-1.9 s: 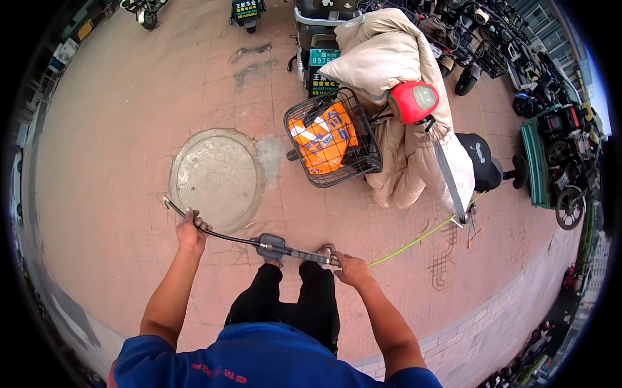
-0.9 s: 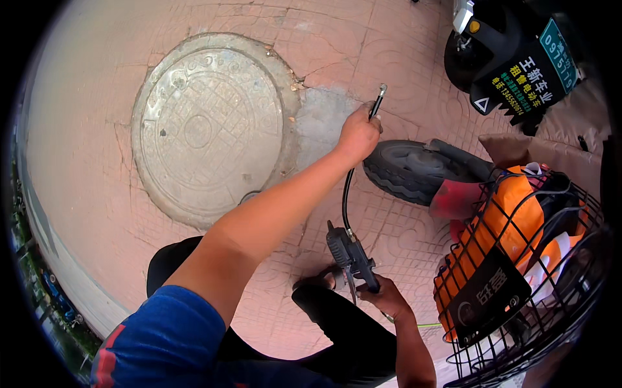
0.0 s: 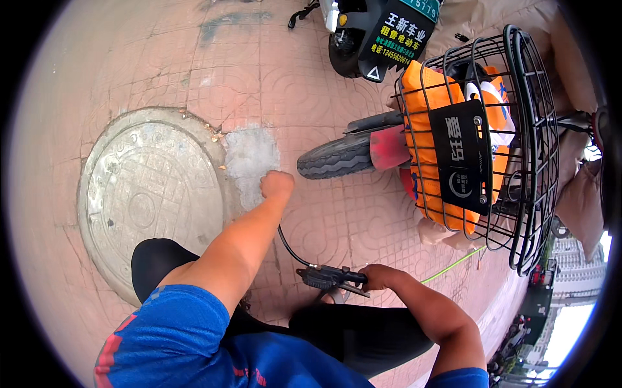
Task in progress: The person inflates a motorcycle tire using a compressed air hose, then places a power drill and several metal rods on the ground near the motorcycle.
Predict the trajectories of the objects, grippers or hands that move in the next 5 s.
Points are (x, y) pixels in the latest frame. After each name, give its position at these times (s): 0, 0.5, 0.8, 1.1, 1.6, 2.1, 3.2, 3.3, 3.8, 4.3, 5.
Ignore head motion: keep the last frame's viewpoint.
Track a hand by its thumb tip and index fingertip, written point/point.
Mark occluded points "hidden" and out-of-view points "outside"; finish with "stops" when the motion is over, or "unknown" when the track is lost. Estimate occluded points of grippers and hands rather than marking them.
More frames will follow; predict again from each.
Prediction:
tire inflator gun with gauge and air hose: (323, 277) (344, 250) stops
left hand: (282, 172)/(273, 176) (295, 150)/(309, 159) (303, 152)/(310, 162) (306, 152)/(311, 160) (304, 160)/(316, 166) (308, 162)/(321, 172) (303, 160)/(316, 171) (306, 150)/(322, 163) (315, 151)/(324, 156) (307, 157)/(320, 170) (321, 157)/(326, 162)
right hand: (365, 291)/(360, 282) (393, 255)/(393, 242) (504, 278)/(537, 262) (515, 241)/(533, 232) (504, 233)/(526, 235) (514, 266)/(527, 260) (513, 245)/(522, 236) (512, 243)/(520, 233) (509, 211)/(516, 221) (512, 243)/(520, 232) (510, 220)/(517, 219)

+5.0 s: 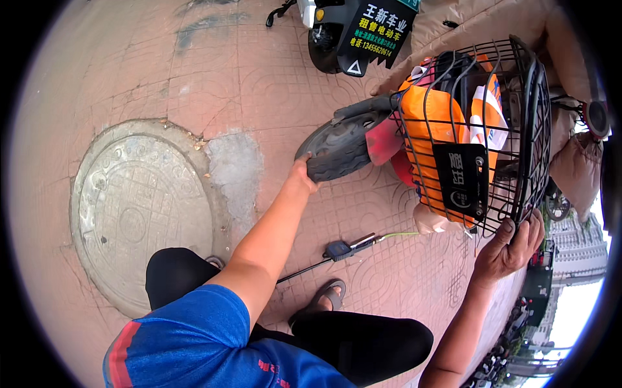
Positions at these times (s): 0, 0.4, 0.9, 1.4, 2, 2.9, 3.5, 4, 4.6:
tire inflator gun with gauge and air hose: (338, 250) (338, 250) (336, 248) (325, 235) (313, 218) (313, 225) stops
left hand: (309, 154)/(314, 158) (290, 173)/(299, 179) (272, 278)/(271, 274) (262, 215)/(261, 209) (305, 135)/(302, 133) (318, 125)/(316, 128) (316, 129)/(313, 129) (324, 134)/(321, 136) (269, 138)/(260, 145)
right hand: (510, 218)/(517, 215) (394, 264)/(393, 256) (361, 247)/(355, 238) (355, 241)/(353, 235) (333, 230)/(333, 215) stops

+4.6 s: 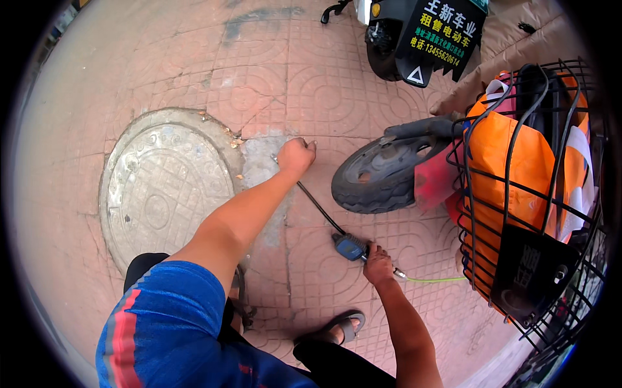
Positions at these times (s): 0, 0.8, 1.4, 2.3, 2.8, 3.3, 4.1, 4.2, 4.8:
tire inflator gun with gauge and air hose: (350, 247) (336, 248) (335, 227) (336, 224) (352, 219) (349, 222) (349, 225) stops
left hand: (314, 146)/(304, 152) (341, 134)/(336, 120) (362, 137)/(357, 139) (368, 146)/(366, 146) (365, 145)/(362, 149) (368, 147)/(360, 149) (373, 149)/(375, 148) (370, 152)/(374, 149) (376, 162)/(380, 155)
right hand: (371, 259)/(372, 244) (360, 264)/(364, 239) (364, 248)/(365, 221) (365, 245)/(368, 219) (378, 217)/(380, 209) (380, 187)/(387, 184) stops

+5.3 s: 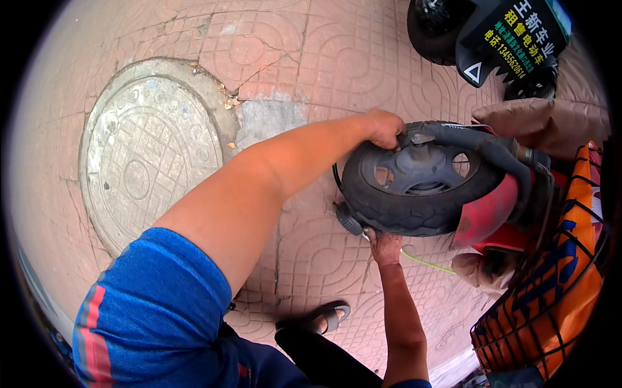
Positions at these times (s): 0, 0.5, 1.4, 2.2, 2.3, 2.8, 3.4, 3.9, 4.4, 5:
right hand: (365, 233)/(382, 217) (371, 239)/(386, 226) (368, 237)/(373, 226) stops

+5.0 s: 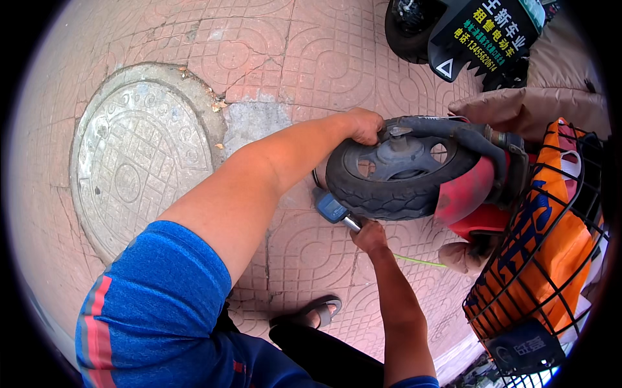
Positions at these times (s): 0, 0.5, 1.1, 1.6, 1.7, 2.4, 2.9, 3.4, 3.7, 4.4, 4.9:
tire inflator gun with gauge and air hose: (330, 207) (331, 206) (332, 207) (333, 207) (332, 207) (332, 206) (315, 273) stops
left hand: (375, 142)/(376, 137) (374, 141)/(377, 137) (375, 140)/(376, 136) (374, 141)/(375, 137) (374, 142)/(375, 136) (369, 122)/(367, 129) (301, 94)/(301, 85) (368, 137)/(369, 128) (377, 132)/(378, 132) (377, 136)/(375, 132) (373, 138)/(371, 133)
right hand: (354, 230)/(359, 219) (355, 229)/(359, 221) (349, 236)/(359, 219) (349, 235)/(357, 216) (349, 235)/(357, 216) (351, 234)/(358, 217) (340, 286)/(344, 270) (344, 283)/(343, 269) stops

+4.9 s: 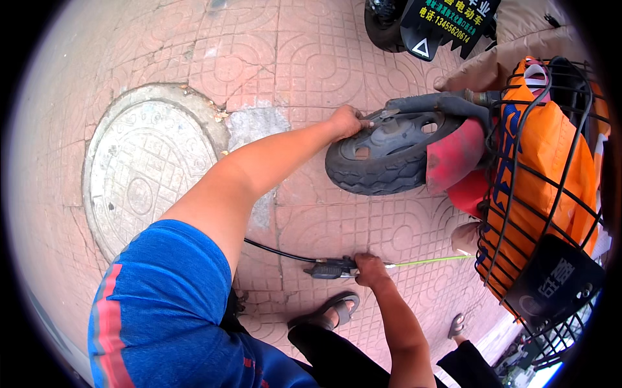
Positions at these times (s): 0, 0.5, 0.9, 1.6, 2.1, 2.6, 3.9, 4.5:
tire inflator gun with gauge and air hose: (328, 270) (327, 269) (328, 269) (328, 268) (326, 267) (318, 257) (353, 304) outside
left hand: (369, 129)/(367, 125) (370, 128)/(368, 123) (370, 127)/(364, 122) (369, 127)/(368, 120) (365, 118)/(361, 122) (358, 134)/(356, 145) (349, 334)/(350, 287) outside
right hand: (359, 274)/(358, 263) (359, 273)/(358, 263) (359, 273)/(358, 263) (360, 273)/(358, 262) (359, 272)/(357, 261) (355, 271)/(353, 260) (394, 301)/(395, 291) outside/(445, 380)

